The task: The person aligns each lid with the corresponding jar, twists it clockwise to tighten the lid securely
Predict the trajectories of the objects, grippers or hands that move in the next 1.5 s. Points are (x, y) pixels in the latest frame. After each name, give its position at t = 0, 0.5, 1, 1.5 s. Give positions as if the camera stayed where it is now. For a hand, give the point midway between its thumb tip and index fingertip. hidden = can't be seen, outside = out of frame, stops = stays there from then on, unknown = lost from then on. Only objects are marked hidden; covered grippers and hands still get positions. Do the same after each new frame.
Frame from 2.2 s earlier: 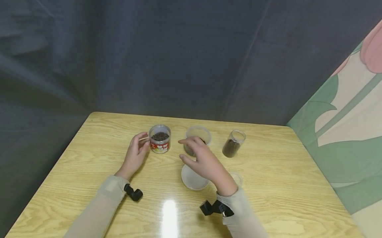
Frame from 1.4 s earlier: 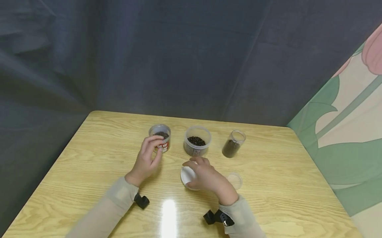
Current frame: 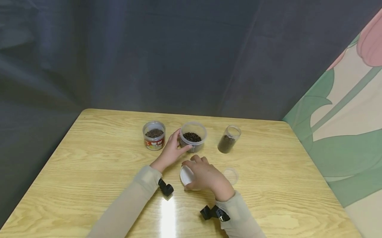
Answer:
white plastic lid: (192, 175) (196, 173) (206, 162) (215, 143)
wide clear jar of dark beans: (193, 137) (193, 137) (192, 140) (190, 147)
left hand: (190, 136) (190, 137) (189, 141) (187, 147)
right hand: (188, 178) (193, 172) (203, 159) (215, 139)

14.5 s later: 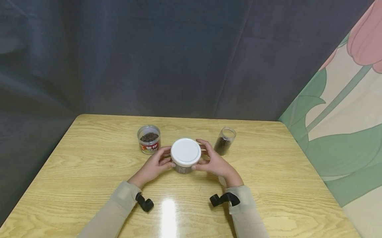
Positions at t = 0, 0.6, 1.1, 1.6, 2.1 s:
white plastic lid: (186, 151) (185, 148) (186, 143) (187, 139) (185, 138)
wide clear jar of dark beans: (185, 161) (185, 158) (186, 153) (186, 149) (185, 148)
left hand: (179, 155) (179, 153) (180, 149) (180, 145) (180, 145)
right hand: (198, 153) (198, 153) (198, 148) (198, 145) (198, 144)

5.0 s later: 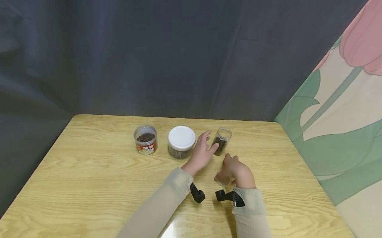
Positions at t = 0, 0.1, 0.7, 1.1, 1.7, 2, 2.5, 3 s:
slim clear jar of dark beans: (221, 141) (221, 141) (221, 141) (221, 143) (220, 150) (218, 154) (215, 159) (207, 163)
small translucent lid: (223, 178) (223, 178) (225, 179) (229, 175) (234, 161) (238, 154) (238, 148) (226, 147)
left hand: (218, 137) (219, 136) (223, 136) (223, 139) (222, 145) (220, 149) (216, 155) (208, 159)
right hand: (225, 168) (224, 171) (227, 175) (231, 171) (234, 160) (237, 153) (242, 146) (232, 151)

